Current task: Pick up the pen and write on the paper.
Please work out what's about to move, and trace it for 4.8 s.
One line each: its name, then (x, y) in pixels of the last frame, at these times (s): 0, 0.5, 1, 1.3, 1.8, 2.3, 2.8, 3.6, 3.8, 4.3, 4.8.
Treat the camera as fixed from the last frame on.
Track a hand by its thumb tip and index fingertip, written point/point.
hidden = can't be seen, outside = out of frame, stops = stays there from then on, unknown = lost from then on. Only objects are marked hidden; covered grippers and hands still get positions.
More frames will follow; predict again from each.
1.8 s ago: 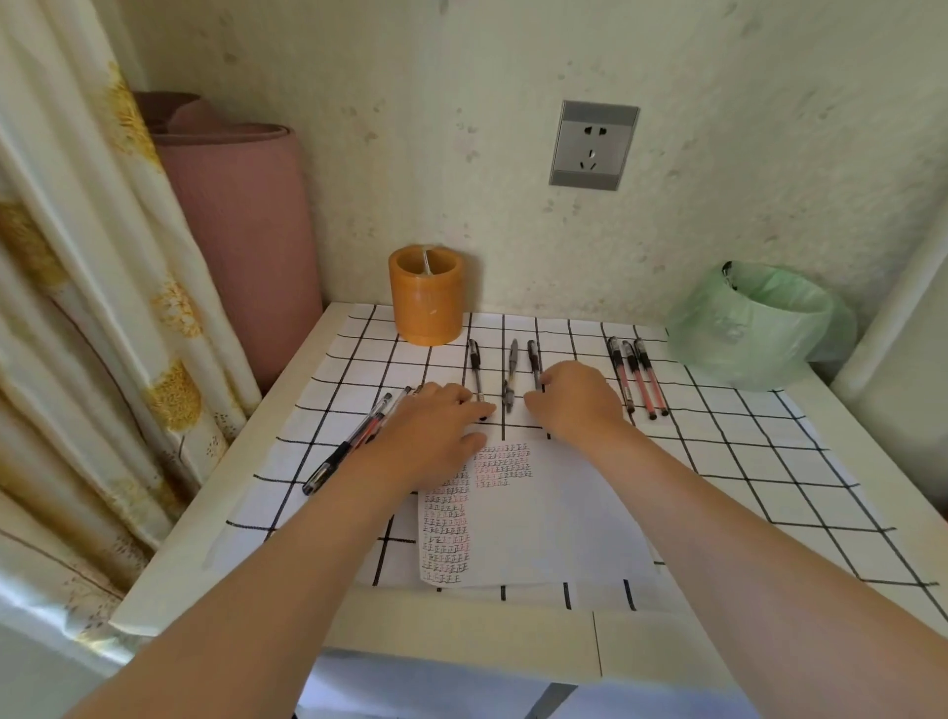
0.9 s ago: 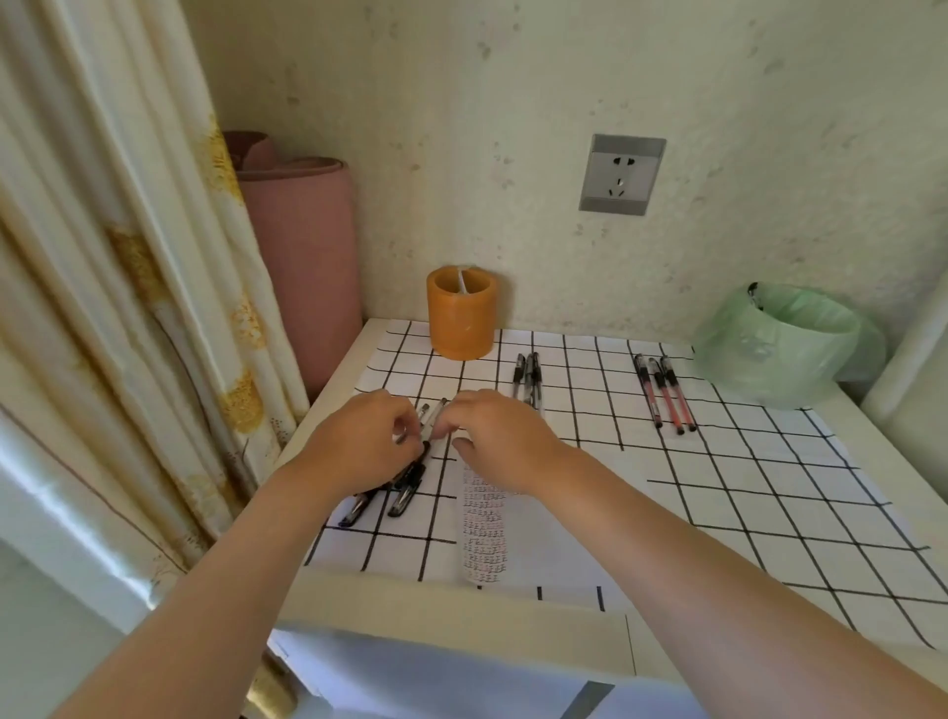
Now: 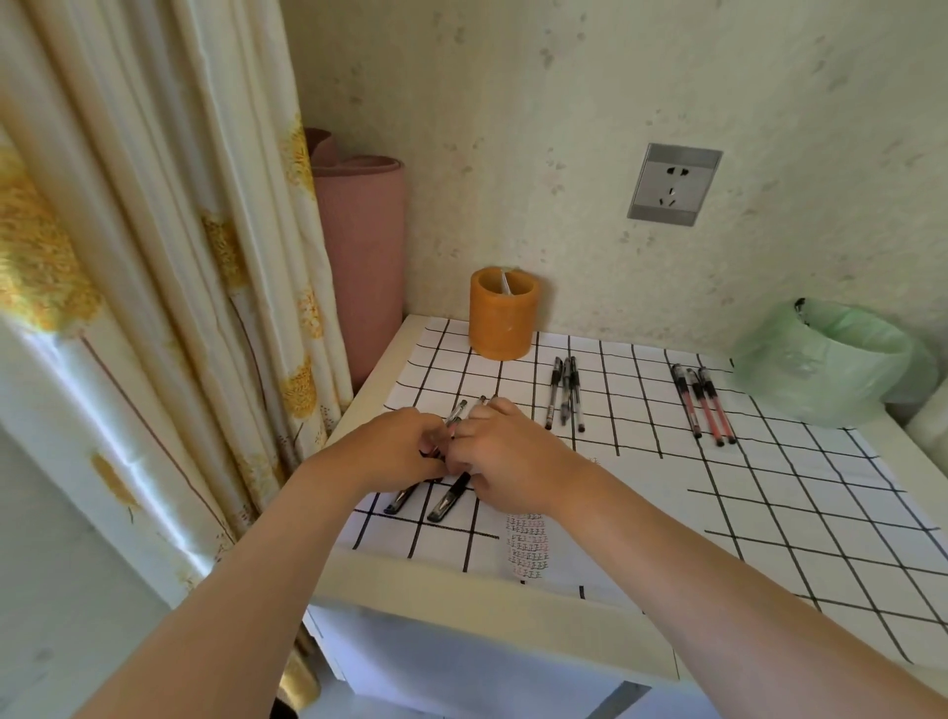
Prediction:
clear pen with black grip: (459, 485) (518, 419) (582, 438) (598, 441) (613, 451) (636, 443) (655, 464) (652, 476) stops
clear pen cap with black clip: hidden hidden hidden hidden (558, 445) (559, 473) stops
left hand: (450, 469)/(445, 460) (481, 426)/(484, 430) (560, 435)/(557, 436) (566, 437)/(565, 441) (553, 441)/(556, 440) (557, 480)/(560, 461) (566, 488)/(572, 464) (585, 511)/(596, 466) stops
right hand: (473, 476)/(452, 475) (524, 425)/(511, 417) (560, 434)/(565, 449) (569, 435)/(566, 447) (579, 440)/(567, 416) (596, 436)/(587, 424) (598, 483)/(611, 480) (595, 489)/(607, 487) stops

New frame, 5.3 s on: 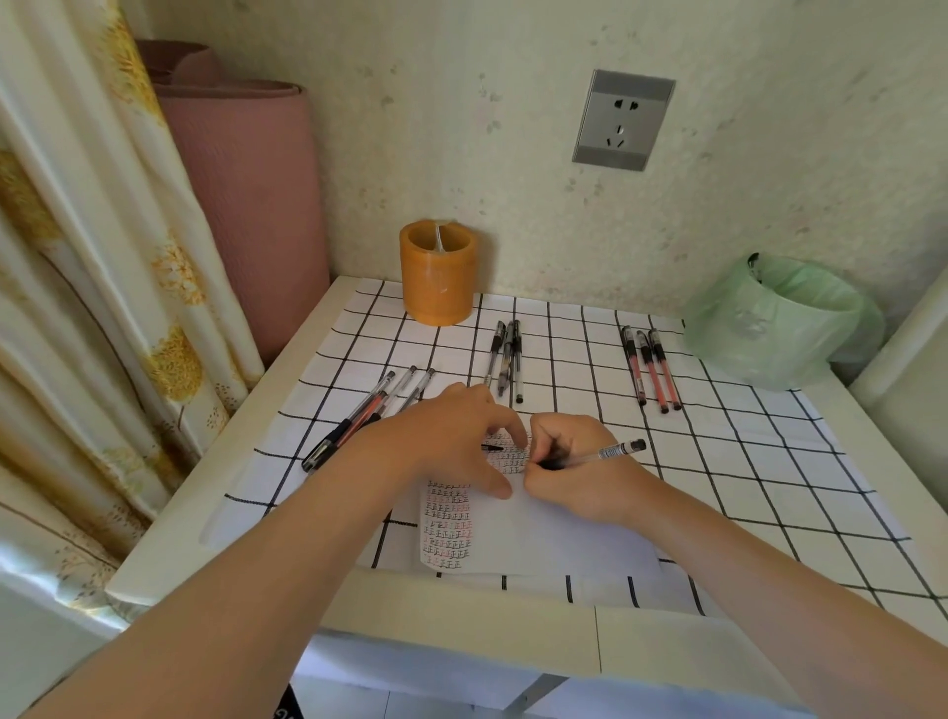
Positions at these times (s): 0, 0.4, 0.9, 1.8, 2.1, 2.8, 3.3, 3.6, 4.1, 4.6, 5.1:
clear pen with black grip: (588, 457) (599, 421) (565, 426) (560, 421) (560, 432) (523, 384) (556, 358) (527, 360) stops
clear pen with black grip: (419, 387) (419, 387) (419, 387) (419, 387) (419, 387) (419, 387) (419, 387) (419, 387) (419, 387) (385, 430) (420, 388)
clear pen cap with black clip: (490, 448) (484, 446) (488, 428) (516, 426) hidden hidden hidden hidden hidden hidden hidden
left hand: (515, 490)/(531, 440) (496, 470)/(508, 424) (473, 424)/(481, 423) (513, 421)/(513, 433) (541, 437)/(531, 455) (476, 351)/(479, 358) (476, 409)/(478, 370) (474, 412)/(475, 379) (405, 419)/(387, 378) (385, 456)/(382, 395) (392, 397)/(401, 389)
right hand: (530, 473)/(540, 469) (542, 422)/(535, 415) (559, 386)/(546, 362) (521, 428)/(546, 439) (498, 454)/(575, 454) (557, 406)/(537, 390) (570, 395)/(579, 391) (527, 363)/(537, 385) (450, 388)/(428, 380) (417, 424)/(406, 417) (435, 387)/(424, 374)

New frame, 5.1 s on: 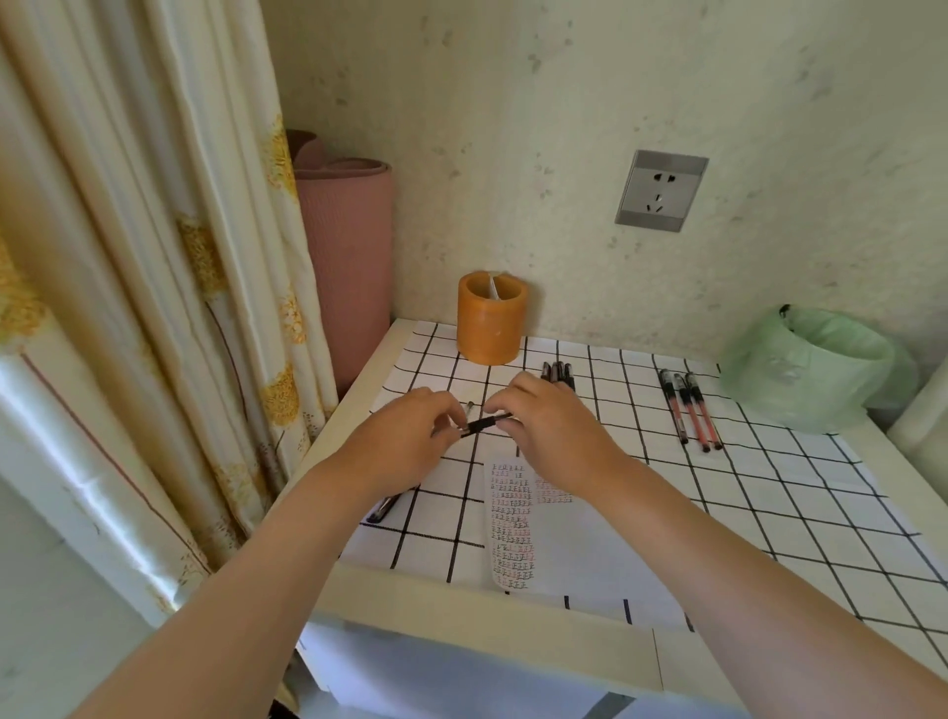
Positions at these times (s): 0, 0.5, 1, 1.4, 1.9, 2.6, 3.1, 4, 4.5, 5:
clear pen with black grip: (495, 420) (561, 439) (601, 438) (613, 434) (648, 445) (637, 477) (631, 485) stops
left hand: (460, 428)/(468, 421) (540, 445)/(543, 433) (562, 430)/(563, 429) (532, 453)/(539, 451) (568, 502)/(566, 456) (575, 521)/(580, 467) stops
right hand: (498, 420)/(487, 408) (541, 439)/(544, 447) (570, 428)/(561, 429) (621, 441)/(600, 443) (600, 443)/(584, 447) (579, 495)/(593, 493) (576, 499)/(588, 496) stops

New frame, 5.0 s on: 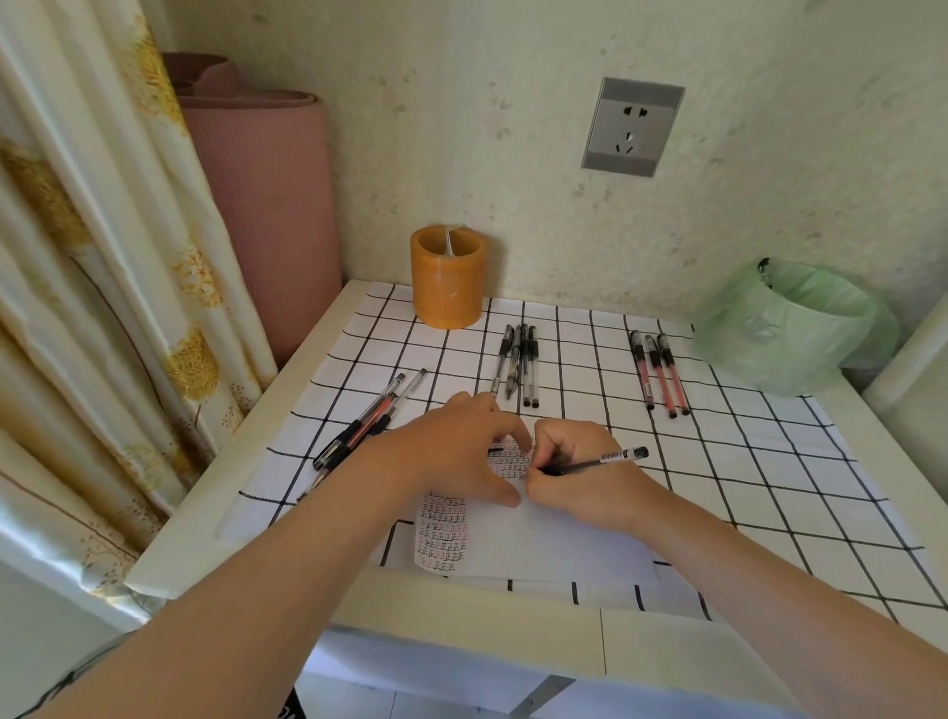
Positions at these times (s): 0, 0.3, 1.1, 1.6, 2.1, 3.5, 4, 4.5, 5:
clear pen with black grip: (591, 463) (604, 447) (551, 417) (546, 433) (551, 435) (552, 363) stops
clear pen with black grip: (397, 405) (397, 405) (397, 405) (397, 405) (397, 405) (397, 405) (397, 405) (379, 438) (416, 398)
clear pen cap with black clip: (495, 449) (494, 448) (488, 427) (501, 434) hidden hidden hidden hidden hidden
left hand: (524, 497)/(534, 440) (521, 496)/(535, 439) (479, 434)/(481, 419) (497, 444)/(494, 430) (541, 445)/(526, 445) (403, 415)/(413, 374) (391, 451)/(388, 394) (362, 462)/(375, 429) (400, 400)/(402, 408)
right hand: (531, 479)/(540, 475) (538, 456)/(551, 457) (537, 422)/(531, 400) (528, 435)/(513, 423) (491, 467)/(560, 458) (553, 387)/(571, 401) (435, 398)/(409, 388) (398, 432)/(387, 421) (439, 401)/(425, 388)

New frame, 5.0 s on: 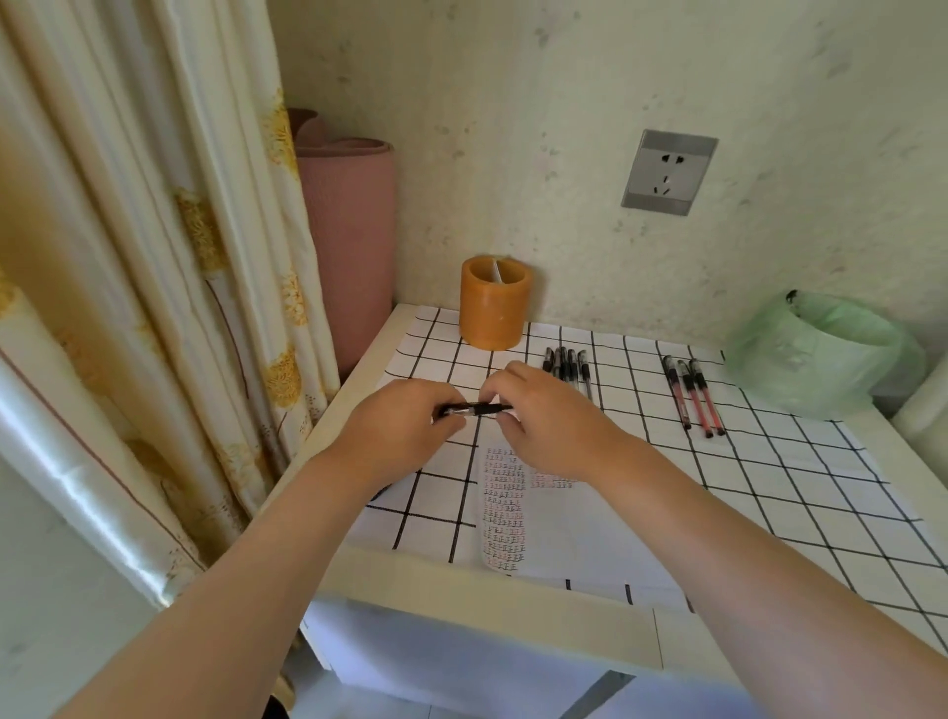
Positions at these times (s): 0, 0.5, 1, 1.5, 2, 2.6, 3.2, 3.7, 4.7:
clear pen with black grip: (490, 408) (577, 416) (601, 435) (638, 408) (655, 453) (650, 469) stops
clear pen cap with black clip: hidden hidden (541, 425) (537, 449) (545, 449) hidden hidden hidden hidden
left hand: (463, 412)/(464, 419) (538, 414)/(534, 413) (531, 425)/(528, 425) (562, 479)/(556, 444) (568, 493)/(577, 443) (576, 503)/(586, 461) stops
right hand: (497, 414)/(484, 402) (543, 416)/(555, 431) (581, 430)/(564, 412) (594, 418)/(585, 411) (588, 472)/(598, 470) (585, 483)/(595, 480) (588, 486)/(599, 482) stops

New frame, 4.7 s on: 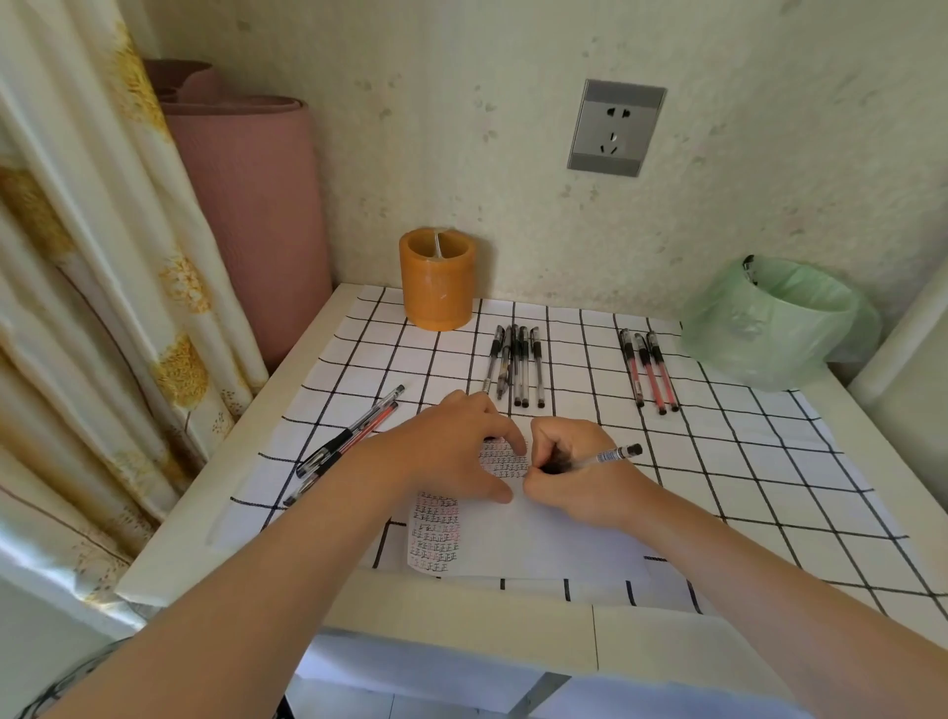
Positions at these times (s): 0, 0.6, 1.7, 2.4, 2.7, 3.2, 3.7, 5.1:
clear pen with black grip: (588, 461) (578, 411) (535, 419) (548, 431) (524, 394) (576, 368) (540, 338) (547, 354)
clear pen with black grip: (350, 430) (350, 430) (350, 430) (350, 430) (350, 430) (350, 430) hidden (458, 404)
clear pen cap with black clip: hidden (471, 438) (498, 423) hidden hidden hidden hidden hidden
left hand: (515, 494)/(530, 446) (471, 457)/(475, 424) (487, 410)/(490, 428) (525, 431)/(521, 456) (479, 362)/(477, 363) (512, 467)/(512, 422) (451, 428)/(458, 396) (442, 411)/(441, 416)
right hand: (530, 479)/(543, 473) (556, 411)/(532, 380) (524, 425)/(509, 414) (493, 452)/(555, 451) (560, 417)/(535, 400) (592, 391)/(592, 382) (522, 362)/(519, 356) (454, 410)/(451, 399)

